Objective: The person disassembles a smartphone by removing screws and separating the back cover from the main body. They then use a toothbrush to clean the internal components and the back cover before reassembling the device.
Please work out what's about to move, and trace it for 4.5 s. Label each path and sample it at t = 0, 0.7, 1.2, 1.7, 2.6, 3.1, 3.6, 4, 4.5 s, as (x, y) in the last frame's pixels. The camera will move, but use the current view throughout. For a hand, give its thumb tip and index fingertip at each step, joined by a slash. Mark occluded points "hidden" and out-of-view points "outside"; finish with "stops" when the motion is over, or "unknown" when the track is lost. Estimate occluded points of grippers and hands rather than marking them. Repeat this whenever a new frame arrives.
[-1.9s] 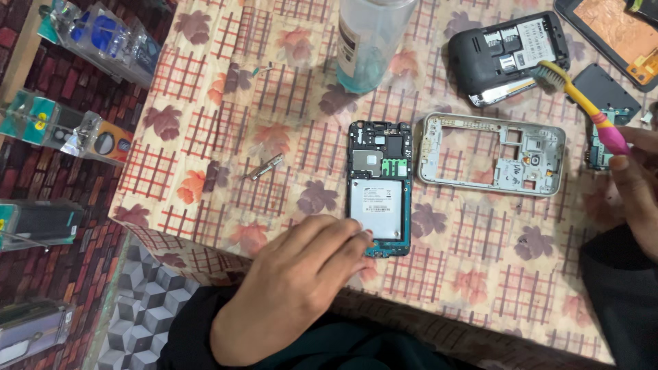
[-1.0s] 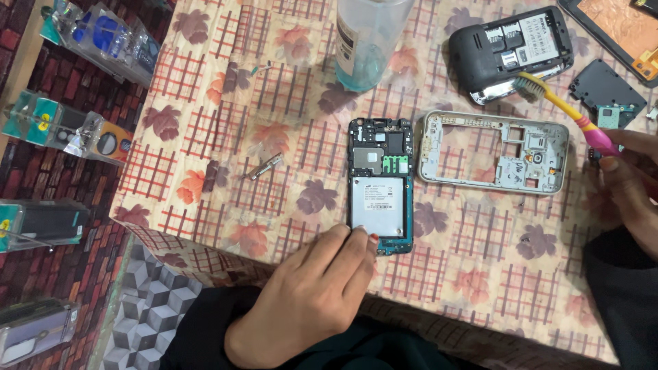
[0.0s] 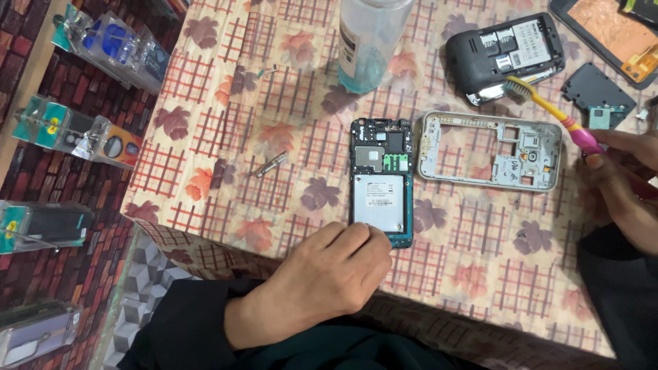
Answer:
black smartphone chassis with white label: (381, 184) (383, 185) (398, 195) (400, 194) (398, 193) (399, 193) (402, 193) (401, 190) (398, 195)
pink and yellow toothbrush: (578, 133) (583, 132) (563, 147) stops
left hand: (373, 263)/(369, 256) (370, 258)/(363, 242) (382, 274)/(385, 260) (419, 337)/(414, 321) (391, 284)/(395, 261) (384, 274)/(388, 256) (382, 276)/(388, 258) (387, 269)/(386, 261) (395, 276)/(401, 249)
right hand: (593, 160)/(589, 140) (604, 156)/(602, 134) (456, 280)/(434, 259) (439, 254)/(417, 237) (438, 269)/(415, 246) (443, 273)/(417, 246) (444, 273)/(414, 250) (449, 264)/(416, 248) (456, 262)/(428, 244)

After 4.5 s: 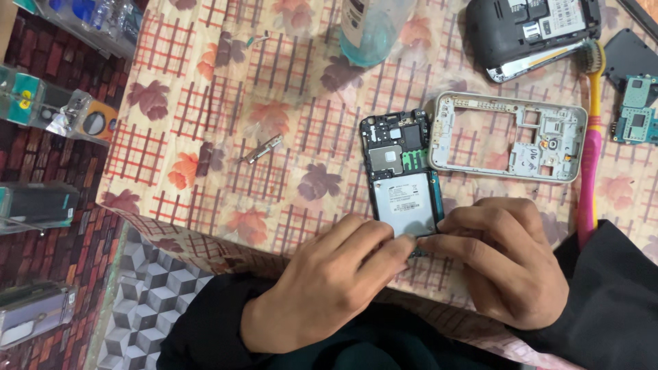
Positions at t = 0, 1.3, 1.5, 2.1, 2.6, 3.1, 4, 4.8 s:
black smartphone chassis with white label: (401, 181) (325, 205) (376, 229) (379, 226) (390, 207) (392, 204) (392, 206) (396, 222)
pink and yellow toothbrush: (593, 135) (600, 141) (616, 134) (610, 90) outside outside stops
blue-green circuit board: (636, 112) (636, 112) (636, 112) (636, 112) (636, 112) (636, 112) outside (494, 224)
left hand: (396, 270)/(404, 243) (319, 251)/(347, 206) (369, 277)/(402, 245) (381, 279)/(421, 253) (395, 271)/(425, 255) (379, 254)/(407, 235) (379, 256)/(401, 235) (404, 275)/(404, 260)
right hand: (460, 253)/(432, 236) (572, 181)/(575, 117) (598, 165)/(606, 97) (600, 128)/(617, 100) (657, 103)/outside (589, 156)/(634, 116) (648, 126)/(638, 113) (519, 230)/(506, 190)

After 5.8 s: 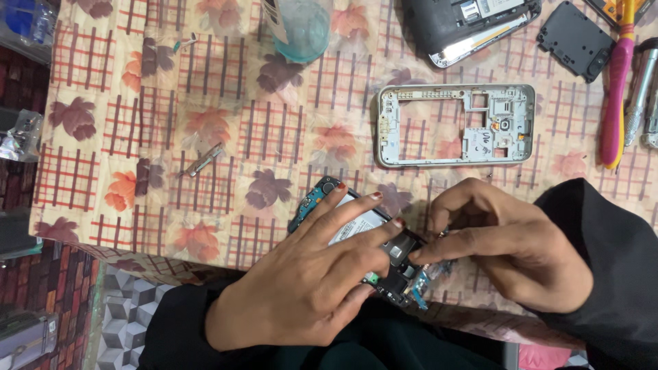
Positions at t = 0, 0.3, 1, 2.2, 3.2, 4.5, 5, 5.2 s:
black smartphone chassis with white label: (360, 238) (361, 239) (364, 242) (363, 241) (360, 238) (370, 240) (385, 229) (390, 229)
blue-green circuit board: (430, 272) (413, 272) (409, 270) (400, 275) (390, 269) (399, 266) (416, 255) (420, 254)
left hand: (370, 290)/(379, 267) (372, 294)/(409, 242) (372, 302)/(405, 240) (369, 302)/(393, 254) (335, 285)/(343, 257) unknown
right hand: (482, 253)/(425, 251) (446, 250)/(416, 231) (435, 288)/(413, 230) (423, 293)/(405, 253) (409, 280)/(405, 248) (442, 262)/(422, 239) (458, 254)/(431, 235) (458, 249)/(436, 229)

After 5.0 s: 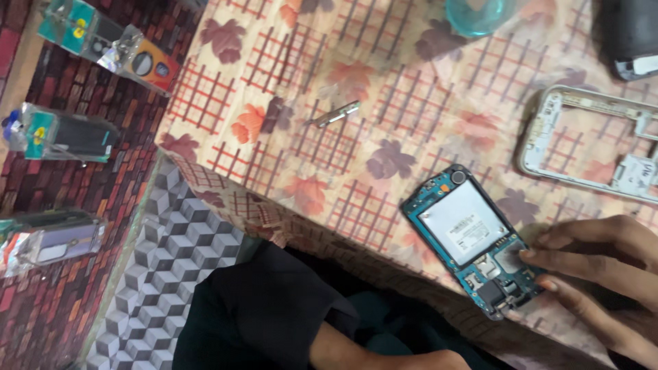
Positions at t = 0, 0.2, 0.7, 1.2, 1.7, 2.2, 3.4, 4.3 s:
blue-green circuit board: (501, 273) (502, 274) (497, 276) (492, 273) (489, 277) (492, 278) (497, 275) (512, 267)
right hand: (551, 286)/(526, 259) (548, 282)/(531, 254) (546, 282)/(533, 253) (480, 332)/(478, 297) (481, 332)/(481, 289) (488, 325)/(485, 284) (493, 338)/(482, 304) (511, 313)/(524, 294)

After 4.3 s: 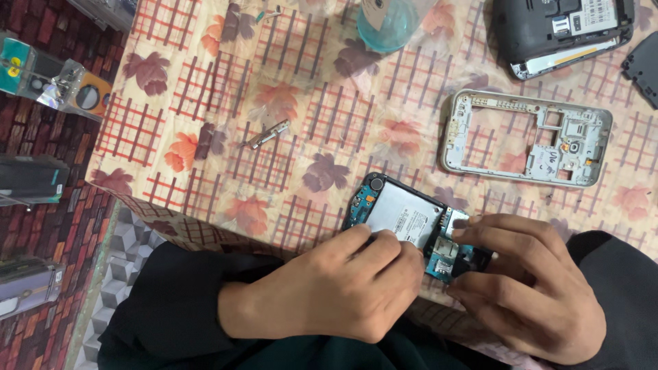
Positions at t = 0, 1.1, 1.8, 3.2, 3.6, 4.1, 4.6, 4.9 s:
black smartphone chassis with white label: (417, 232) (416, 232) (417, 230) (420, 247) (426, 245) (425, 254) (415, 243) (412, 248)
white and silver phone back housing: (525, 138) (525, 138) (525, 138) (525, 138) (562, 166) (450, 246) (421, 242) (418, 248)
blue-green circuit board: (454, 252) (450, 249) (449, 249) (458, 263) (467, 259) (462, 278) hidden hidden
left hand: (399, 276)/(395, 259) (403, 276)/(390, 265) (402, 268)/(390, 266) (418, 290)/(452, 245) (435, 297)/(459, 226) (390, 277)/(394, 194) (383, 287)/(388, 200) (372, 283)/(383, 215)
right hand: (459, 295)/(466, 276) (460, 304)/(454, 278) (458, 322)/(452, 280) (538, 220)/(584, 150) (574, 223)/(634, 137) (513, 288)/(515, 232) (459, 315)/(468, 229) (464, 298)/(472, 237)

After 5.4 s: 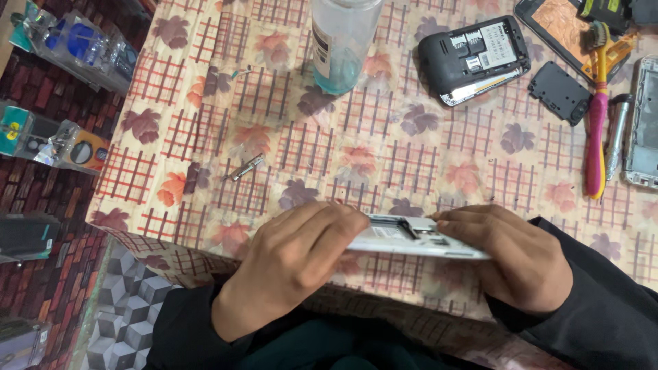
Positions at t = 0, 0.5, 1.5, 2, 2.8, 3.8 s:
black smartphone chassis with white label: (396, 234) (420, 241) (419, 221) (438, 271) (421, 323) (407, 325)
white and silver phone back housing: (403, 238) (422, 223) (417, 196) (442, 267) (420, 318) (429, 318)
left hand: (360, 256)/(359, 218) (369, 242)/(360, 215) (369, 253)/(359, 197) (399, 302)/(373, 257) (439, 338)/(426, 282) (401, 328)/(421, 283)
right hand: (471, 244)/(456, 223) (474, 236)/(474, 230) (488, 236)/(460, 234) (516, 258)/(483, 240) (437, 331)/(428, 314) (522, 284)/(495, 271)

